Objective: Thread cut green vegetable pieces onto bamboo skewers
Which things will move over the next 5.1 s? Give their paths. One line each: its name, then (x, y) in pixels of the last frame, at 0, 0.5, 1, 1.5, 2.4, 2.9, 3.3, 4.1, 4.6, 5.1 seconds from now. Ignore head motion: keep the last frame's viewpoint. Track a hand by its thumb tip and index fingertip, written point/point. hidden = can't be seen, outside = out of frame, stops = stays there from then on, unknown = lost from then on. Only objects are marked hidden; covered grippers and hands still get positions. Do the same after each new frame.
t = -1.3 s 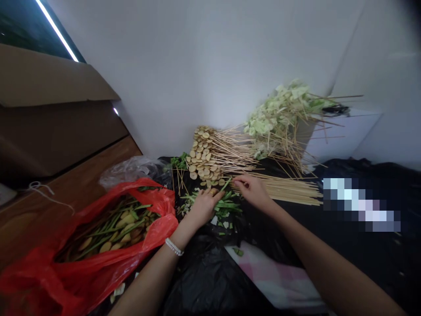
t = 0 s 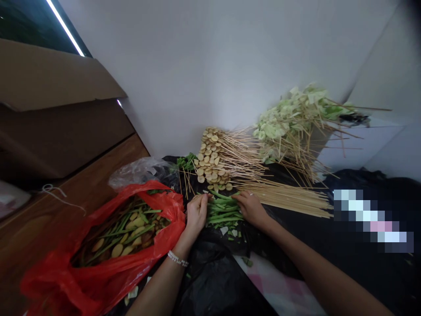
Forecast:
green bean pod: hidden hidden hidden (221, 191) (223, 201) (225, 201) (239, 209) (225, 202) (221, 201) (220, 202)
left hand: (206, 196)/(212, 198) (208, 197)/(214, 201) (212, 200)/(216, 205) (203, 194)/(209, 194) (223, 208)/(220, 216) (220, 206)/(221, 212) (218, 203)/(219, 208) (224, 206)/(225, 214) (220, 210)/(220, 217) (220, 207)/(214, 214)
right hand: (239, 203)/(231, 199) (234, 197)/(232, 200) (220, 192)/(219, 194) (233, 196)/(227, 196) (227, 210)/(227, 211) (228, 208)/(223, 213) (241, 188)/(237, 187) (233, 199)/(225, 191) (226, 207)/(222, 206) (226, 210)/(219, 206)

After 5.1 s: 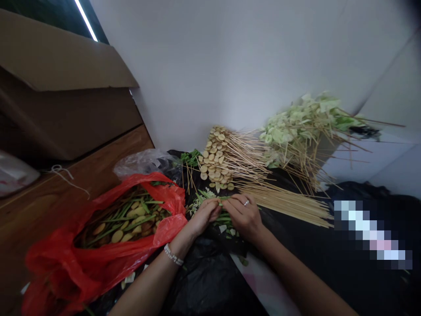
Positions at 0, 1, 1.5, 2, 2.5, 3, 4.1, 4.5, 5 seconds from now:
green bean pod: hidden hidden hidden (223, 195) (223, 200) (222, 200) (236, 193) (235, 190) (224, 200)
handful of green bean pieces: hidden hidden hidden hidden hidden hidden (258, 189) (256, 193) (250, 197)
left hand: (221, 204)/(215, 210) (209, 191)/(209, 200) (211, 189)/(210, 199) (213, 192)/(214, 191) (220, 199)/(221, 200) (217, 203)/(215, 202) (213, 192)/(212, 198) (223, 202)/(223, 209) (223, 204)/(225, 209)
right hand: (227, 208)/(221, 203) (227, 218)/(224, 219) (226, 218)/(223, 219) (234, 201)/(231, 200) (232, 205)/(228, 201) (230, 208)/(225, 202) (249, 186)/(248, 187) (249, 189)/(248, 179) (231, 205)/(227, 202)

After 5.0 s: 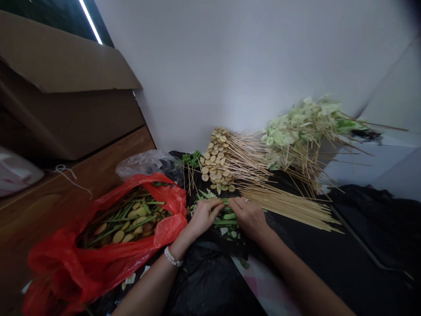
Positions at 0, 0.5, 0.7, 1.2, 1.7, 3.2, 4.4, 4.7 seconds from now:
green bean pod: (226, 201) (230, 200) (246, 201) hidden hidden hidden hidden hidden
green bean pod: hidden hidden hidden hidden hidden (235, 245) (236, 202) (237, 196)
handful of green bean pieces: (251, 199) (245, 203) (258, 191) hidden hidden (232, 213) (262, 190) (266, 189)
left hand: (224, 206)/(226, 211) (224, 201)/(223, 209) (214, 193)/(214, 199) (203, 191)/(203, 197) (200, 189)/(202, 192) (224, 204)/(222, 214) (215, 198)/(211, 199) (224, 204)/(227, 205)
right hand: (232, 207)/(228, 203) (236, 198)/(234, 198) (250, 189)/(247, 189) (233, 209)/(229, 205) (238, 205)/(232, 203) (226, 211)/(225, 217) (251, 185)/(251, 187) (256, 183)/(255, 185)

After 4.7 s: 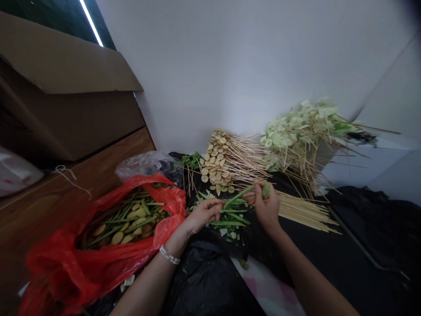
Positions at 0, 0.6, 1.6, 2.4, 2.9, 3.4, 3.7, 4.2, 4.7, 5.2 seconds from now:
green bean pod: (237, 197) (250, 198) hidden hidden hidden hidden hidden hidden hidden hidden
green bean pod: hidden hidden (244, 246) (255, 212) (242, 209) (233, 210) (233, 198) (225, 196) (227, 196) hidden
handful of green bean pieces: (266, 190) (260, 189) (230, 215) (261, 189) (257, 190) (251, 194) (253, 194) (250, 195) (250, 195) (253, 192)
left hand: (224, 205)/(227, 206) (224, 207)/(226, 214) (222, 215)/(222, 221) (232, 227)/(233, 226) (220, 210)/(224, 208) (232, 214)/(231, 220) (229, 207)/(228, 211) (210, 192)/(209, 194) (216, 196)/(215, 200) (235, 237)/(234, 236)
right hand: (255, 184)/(255, 186) (247, 188)/(245, 195) (231, 218)/(231, 222) (249, 185)/(251, 188) (247, 187)/(248, 190) (242, 192)/(241, 193) (243, 191)/(244, 193) (238, 195)/(241, 198) (237, 196)/(240, 198) (240, 196)/(238, 196)

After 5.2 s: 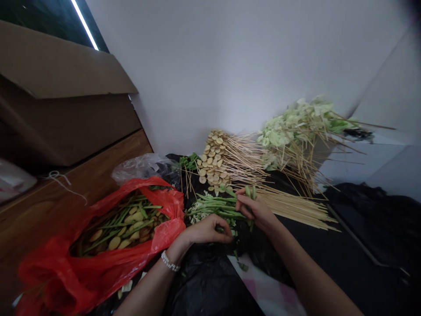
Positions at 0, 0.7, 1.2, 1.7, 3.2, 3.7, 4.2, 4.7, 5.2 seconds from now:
handful of green bean pieces: (250, 192) (241, 200) (236, 201) (234, 205) (245, 199) (246, 201) (203, 205) (211, 206) (206, 205)
left hand: (233, 238)/(232, 237) (226, 209)/(226, 215) (223, 205)/(220, 202) (215, 200)/(217, 201) (229, 214)/(226, 222) (225, 205)/(222, 213) (204, 191)/(207, 197) (212, 196)/(212, 202) (219, 202)/(220, 201)
right hand: (237, 197)/(235, 197) (229, 204)/(230, 205) (226, 203)/(227, 205) (228, 200)/(220, 198) (230, 198)/(230, 202) (231, 199)/(234, 201) (226, 202)/(229, 206) (224, 208)/(224, 204) (231, 210)/(227, 189)

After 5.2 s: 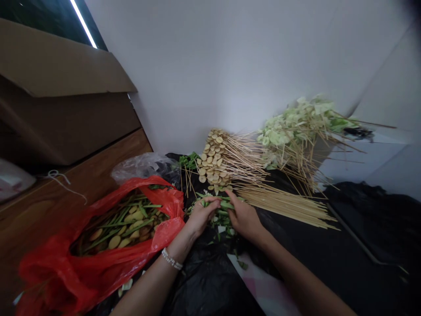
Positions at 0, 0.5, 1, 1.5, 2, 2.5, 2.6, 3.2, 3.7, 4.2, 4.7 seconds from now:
green bean pod: (224, 205) (238, 195) (231, 200) (229, 199) (224, 207) hidden hidden hidden hidden hidden hidden
handful of green bean pieces: (206, 204) (210, 206) (213, 210) (210, 207) (207, 210) (213, 208) (213, 211) (209, 204) (209, 207) (200, 206) (194, 208)
left hand: (219, 201)/(220, 200) (224, 206)/(224, 204) (229, 213)/(227, 218) (226, 206)/(225, 209) (212, 198)/(214, 202) (224, 211)/(223, 215) (225, 213)/(224, 215) (221, 201)/(220, 208) (220, 201)/(221, 204) (203, 194)/(205, 191) (197, 189)/(195, 193)
right hand: (231, 209)/(227, 188) (235, 194)/(233, 192) (228, 202)/(228, 204) (235, 196)/(237, 199) (231, 201)/(232, 205) (228, 213)/(222, 210) (229, 215)/(224, 216) (226, 206)/(226, 214) (224, 206)/(220, 195) (228, 213)/(228, 215) (236, 198)/(233, 198)

